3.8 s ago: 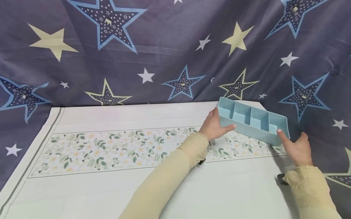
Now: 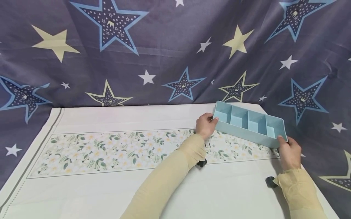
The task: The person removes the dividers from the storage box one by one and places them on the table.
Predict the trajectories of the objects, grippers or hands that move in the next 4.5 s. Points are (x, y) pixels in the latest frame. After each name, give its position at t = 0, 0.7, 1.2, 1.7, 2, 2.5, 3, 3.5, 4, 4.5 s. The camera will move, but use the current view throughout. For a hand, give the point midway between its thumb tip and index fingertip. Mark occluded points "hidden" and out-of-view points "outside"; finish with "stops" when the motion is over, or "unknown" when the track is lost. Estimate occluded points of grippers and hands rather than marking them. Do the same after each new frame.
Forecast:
light blue storage box with dividers: (249, 125) (245, 126) (242, 125) (239, 125) (238, 125) (235, 125) (233, 126) (231, 125) (229, 125) (227, 124)
left hand: (211, 116) (207, 117) (204, 118) (202, 119) (200, 119) (198, 119) (196, 119) (193, 119) (191, 120) unknown
right hand: (277, 136) (274, 136) (271, 135) (268, 135) (267, 134) (264, 133) unknown

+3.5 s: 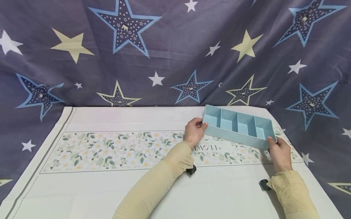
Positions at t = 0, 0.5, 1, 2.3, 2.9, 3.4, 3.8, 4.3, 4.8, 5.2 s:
light blue storage box with dividers: (238, 128) (236, 127) (234, 127) (227, 126) (225, 126) (223, 126) (221, 126) (218, 126) (217, 126) (215, 126)
right hand: (266, 136) (265, 135) (263, 134) (255, 133) (253, 132) (251, 132) (249, 131) (246, 130) (245, 130) (242, 129)

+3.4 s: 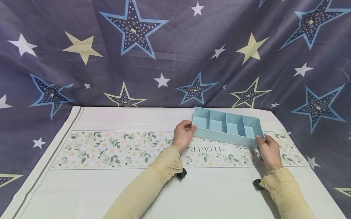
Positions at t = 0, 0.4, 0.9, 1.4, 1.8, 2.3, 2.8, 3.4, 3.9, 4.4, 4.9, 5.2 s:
light blue storage box with dividers: (228, 128) (225, 127) (222, 127) (221, 127) (219, 127) (216, 127) (213, 127) (210, 126) (207, 127) (205, 127) (203, 127) (201, 127)
left hand: (190, 124) (188, 124) (185, 124) (184, 125) (182, 125) (179, 125) (177, 126) (173, 126) (170, 127) (167, 128) (165, 129) (164, 129)
right hand: (255, 134) (254, 133) (251, 132) (249, 132) (247, 131) (244, 130) (241, 130) (238, 129) (235, 129) (232, 128) (230, 128) (229, 128)

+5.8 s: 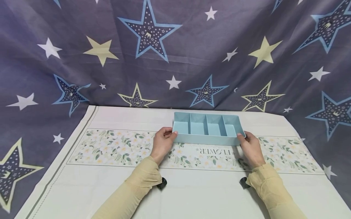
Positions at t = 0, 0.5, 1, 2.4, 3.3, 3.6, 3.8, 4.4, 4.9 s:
light blue storage box with dividers: (207, 129) (204, 129) (202, 129) (195, 130) (189, 129) (187, 129) stops
left hand: (171, 130) (168, 131) (165, 131) (158, 132) (152, 133) (150, 133) stops
right hand: (236, 131) (232, 131) (230, 131) (223, 131) (217, 131) (216, 130) (215, 130) stops

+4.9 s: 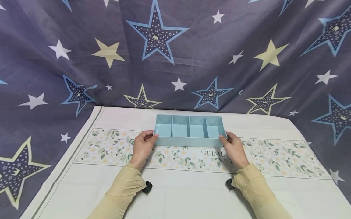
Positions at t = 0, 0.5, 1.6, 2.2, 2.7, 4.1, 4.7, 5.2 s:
right hand: (217, 133) (217, 133) (217, 133) (219, 131) (219, 128) (212, 127) (208, 125) (205, 125)

